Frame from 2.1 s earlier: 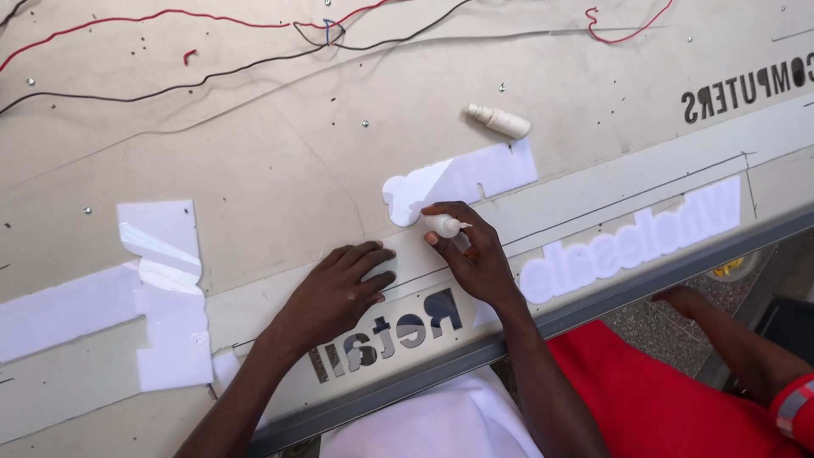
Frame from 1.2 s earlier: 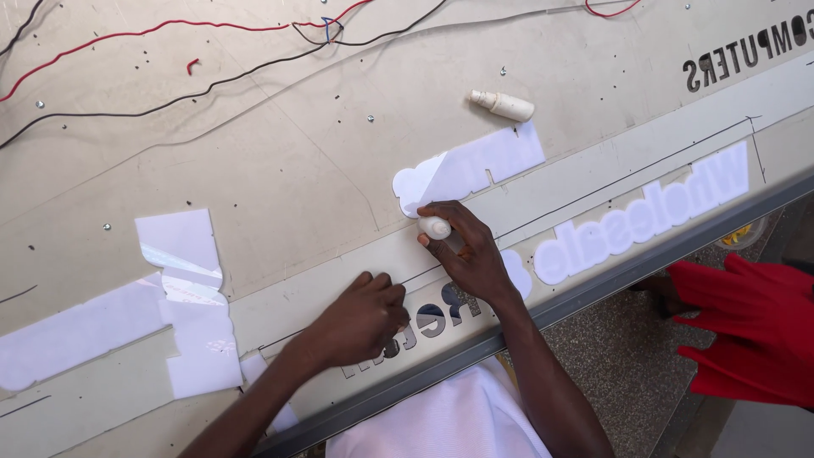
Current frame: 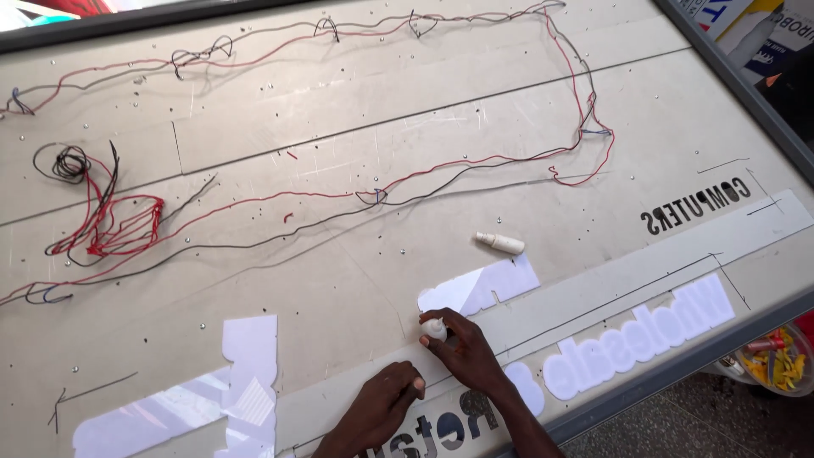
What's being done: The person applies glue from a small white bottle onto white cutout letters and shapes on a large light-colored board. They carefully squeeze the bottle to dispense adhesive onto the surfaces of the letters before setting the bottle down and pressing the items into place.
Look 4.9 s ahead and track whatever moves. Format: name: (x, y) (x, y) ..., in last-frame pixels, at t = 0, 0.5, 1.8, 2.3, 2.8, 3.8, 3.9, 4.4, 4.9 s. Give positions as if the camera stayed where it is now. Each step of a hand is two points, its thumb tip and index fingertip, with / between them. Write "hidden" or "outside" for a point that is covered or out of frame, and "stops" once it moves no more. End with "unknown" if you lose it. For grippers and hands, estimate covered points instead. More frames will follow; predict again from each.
small white glue bottle with thin nozzle: (435, 329) (494, 277) (417, 309) (330, 384) (301, 405) (297, 385) (309, 376) (351, 357) (363, 337)
white acrylic word cutout with square ends: (251, 388) (251, 388) (251, 388) (251, 388) (251, 388) (265, 387) (272, 383) (306, 366) (316, 352)
cream-white capped bottle: (501, 243) (501, 243) (397, 288) (431, 257) (455, 229) (473, 192) stops
left hand: (422, 379)/(416, 397) (405, 354)/(402, 350) (296, 386)/(275, 357) (239, 404)/(198, 388) (240, 405)/(200, 389) (257, 410)/(241, 388) (266, 411)/(247, 383) (308, 413)/(295, 383) (306, 406)/(309, 389)
right hand: (422, 337)/(421, 325) (483, 280)/(491, 273) (417, 311)/(413, 282) (306, 404)/(301, 382) (276, 428)/(271, 410) (267, 407)/(278, 390) (278, 395)/(288, 377) (321, 371)/(330, 357) (336, 344)/(345, 330)

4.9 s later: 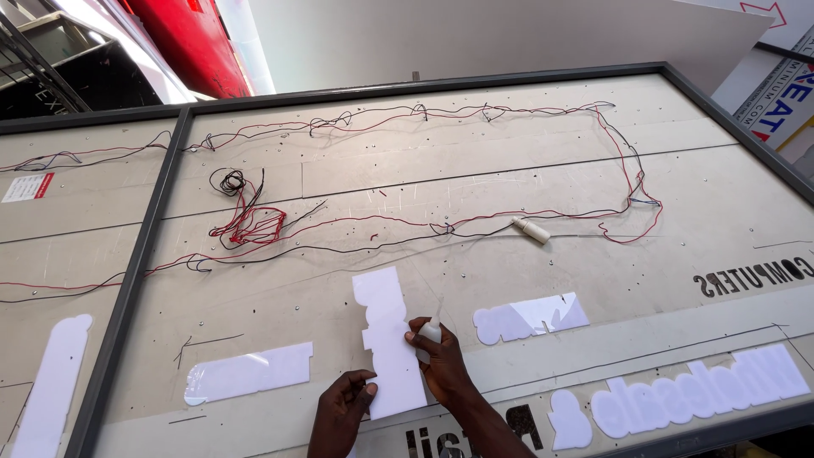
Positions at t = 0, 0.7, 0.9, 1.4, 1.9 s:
small white glue bottle with thin nozzle: (430, 335) (459, 327) (458, 331) (453, 332) (479, 324)
white acrylic word cutout with square ends: (388, 342) (417, 326) (418, 336) (418, 321) (412, 328)
left hand: (373, 387)/(376, 377) (417, 396)/(404, 357) (397, 405)/(402, 364) (416, 381)/(385, 334) (401, 374)/(382, 336)
right hand: (407, 335)/(415, 327) (438, 322)/(442, 304) (438, 330)/(435, 315) (430, 330)/(437, 318) (460, 317)/(462, 302)

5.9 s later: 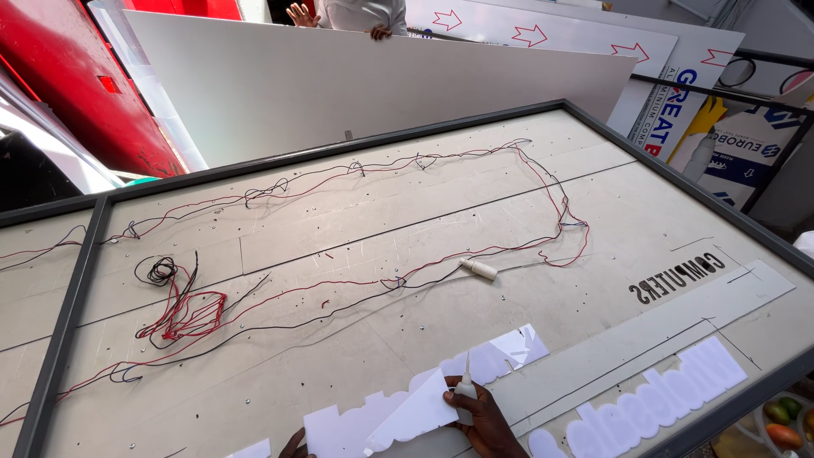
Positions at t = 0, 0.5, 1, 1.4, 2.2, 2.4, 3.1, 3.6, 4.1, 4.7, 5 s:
small white glue bottle with thin nozzle: (466, 394) (466, 395) (467, 391) (469, 392) (485, 393) (464, 407) (542, 423) (550, 434) (545, 439) (544, 434) (528, 408)
white acrylic word cutout with square ends: (380, 419) (382, 420) (386, 423) (389, 422) (405, 435) (383, 448) outside outside outside outside outside
right hand: (447, 393)/(446, 380) (448, 394)/(447, 382) (450, 392)/(446, 381) (452, 391)/(448, 380) (469, 396)/(463, 385) (447, 410)/(445, 396) (522, 430)/(518, 414) (526, 439)/(524, 422) (522, 444)/(523, 424) (523, 442)/(519, 419) (510, 417)/(501, 398)

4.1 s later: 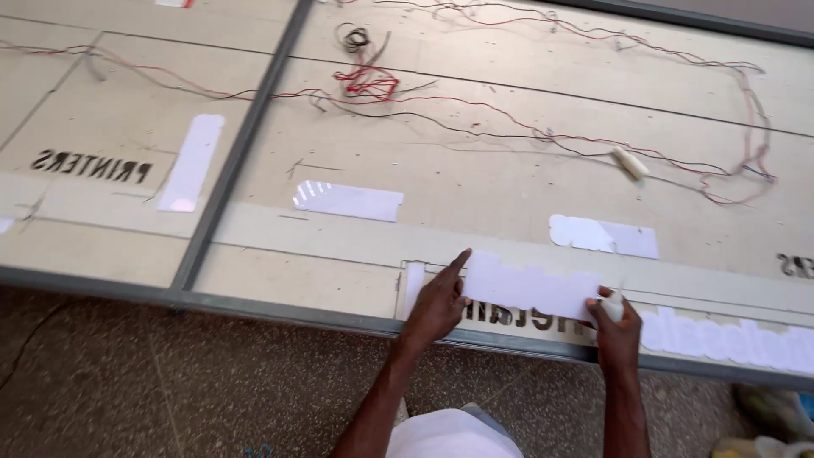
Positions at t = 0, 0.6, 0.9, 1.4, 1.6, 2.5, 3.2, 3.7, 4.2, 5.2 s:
small white glue bottle with thin nozzle: (613, 307) (614, 302) (612, 279) (610, 270) (614, 267) (585, 275) (608, 258) (563, 254) (501, 238) (296, 214)
white acrylic word cutout with square ends: (530, 288) (529, 288) (529, 281) (532, 283) (538, 275) (500, 269) (501, 242) (461, 238) (435, 255) (210, 233)
left hand: (465, 302)/(467, 249) (475, 307)/(472, 250) (482, 312)/(470, 259) (488, 315)/(483, 262) (493, 308)/(494, 258) (462, 300)/(460, 259) (482, 287)/(463, 250) (449, 284)/(428, 255) (409, 298)/(402, 253) (174, 276)/(151, 233)
right hand: (590, 300)/(598, 290) (593, 298)/(596, 284) (593, 276)/(590, 263) (591, 269)/(585, 258) (593, 266)/(588, 255) (565, 269)/(564, 263) (591, 250)/(582, 245) (546, 253)/(534, 250) (481, 234)/(480, 229) (271, 212)/(279, 206)

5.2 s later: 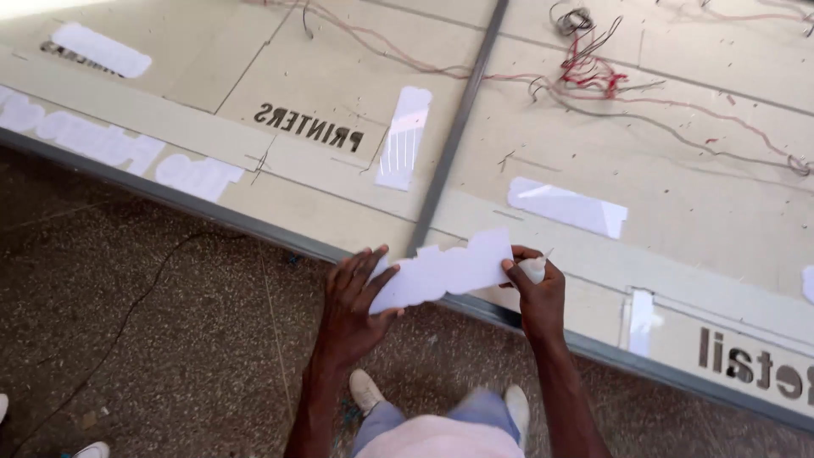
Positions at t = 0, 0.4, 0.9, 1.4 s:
small white glue bottle with thin nozzle: (532, 270) (379, 209) (270, 171) (253, 189)
white acrylic word cutout with square ends: (441, 272) (301, 188) (209, 148) (203, 152)
left hand: (401, 310)/(396, 266) (256, 214)/(255, 169) (171, 171)/(176, 133) (166, 169)/(176, 130)
right hand: (506, 263)/(507, 254) (356, 199)/(375, 190) (247, 157)/(273, 154) (229, 174)/(265, 165)

